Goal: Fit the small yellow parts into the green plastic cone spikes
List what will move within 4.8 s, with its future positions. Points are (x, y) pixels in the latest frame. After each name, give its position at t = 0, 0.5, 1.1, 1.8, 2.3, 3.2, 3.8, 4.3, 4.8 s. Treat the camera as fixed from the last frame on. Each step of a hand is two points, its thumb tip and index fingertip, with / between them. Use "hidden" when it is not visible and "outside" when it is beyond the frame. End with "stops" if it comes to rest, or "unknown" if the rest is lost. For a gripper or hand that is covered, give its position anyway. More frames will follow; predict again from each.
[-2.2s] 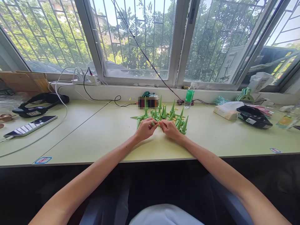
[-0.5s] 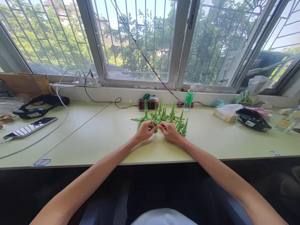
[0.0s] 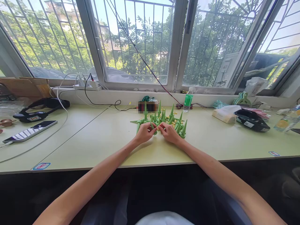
green plastic cone spike: (153, 129) (153, 129) (153, 130) (154, 132) (154, 132) (155, 132) (157, 134) (159, 133) (159, 133)
left hand: (159, 128)/(156, 130) (158, 129)/(156, 130) (158, 129)/(157, 131) (159, 130)/(156, 133) (159, 130)/(156, 133) (160, 131)/(157, 132) (160, 134)/(154, 135) stops

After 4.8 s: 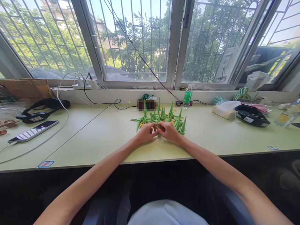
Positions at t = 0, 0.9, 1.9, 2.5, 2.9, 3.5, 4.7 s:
green plastic cone spike: (159, 131) (161, 125) (158, 123) (158, 123) (158, 123) (158, 123) (155, 127)
left hand: (159, 132)/(158, 130) (159, 129)/(158, 131) (159, 132)/(156, 137) (159, 133)/(156, 137) (158, 133)/(156, 137) (159, 133)/(157, 137) (157, 129)/(155, 130)
right hand: (157, 128)/(161, 131) (159, 120)/(164, 123) (153, 104)/(155, 106) (152, 106)/(155, 108) (153, 105)/(155, 109) (155, 101)/(158, 105) (153, 121)/(156, 124)

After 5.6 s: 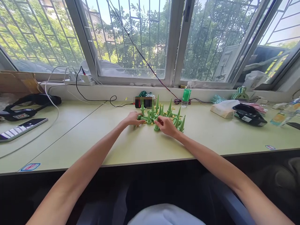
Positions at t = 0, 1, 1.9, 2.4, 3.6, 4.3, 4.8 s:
green plastic cone spike: (157, 126) (157, 126) (160, 125) (160, 125) (160, 122) (162, 117) hidden
green plastic cone spike: (138, 119) (138, 120) (143, 127) (144, 127) hidden (144, 132) (144, 132)
left hand: (146, 120)/(143, 116) (144, 126)/(142, 118) (150, 127)/(148, 120) (152, 121)/(149, 119) (156, 121)/(154, 122) (153, 116)/(151, 118) (151, 114)/(149, 117)
right hand: (155, 121)/(161, 124) (155, 124)/(161, 126) (159, 122)/(163, 125) (158, 123)/(161, 126) (158, 124)/(160, 126) (160, 121)/(162, 114) (152, 130)/(148, 128)

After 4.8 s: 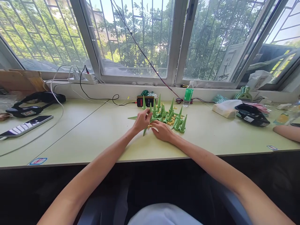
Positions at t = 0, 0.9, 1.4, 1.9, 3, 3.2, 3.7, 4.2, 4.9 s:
left hand: (152, 113)/(150, 115) (154, 115)/(152, 117) (154, 115)/(153, 117) (154, 115)/(153, 117) (153, 114)/(152, 117) (155, 115)/(153, 118) (155, 116)/(154, 118) (157, 119)/(153, 120) (157, 120)/(152, 121)
right hand: (153, 128)/(149, 126) (154, 128)/(151, 128) (153, 128)/(150, 127) (152, 130)/(152, 129) (156, 122)/(155, 123) (158, 121)/(156, 121) (158, 121)/(156, 122) (158, 122)/(157, 124) (158, 122)/(159, 128)

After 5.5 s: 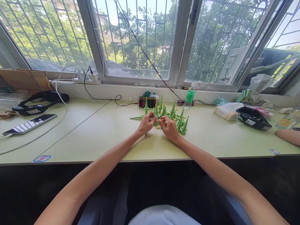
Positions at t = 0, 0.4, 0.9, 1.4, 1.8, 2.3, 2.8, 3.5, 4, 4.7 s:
right hand: (159, 120)/(159, 121) (160, 120)/(163, 126) (159, 121)/(160, 121) (159, 122)/(158, 123) (159, 122)/(162, 128) (158, 122)/(159, 124) (159, 123)/(157, 120) (160, 121)/(162, 127) (161, 119)/(163, 125) (159, 120)/(159, 119)

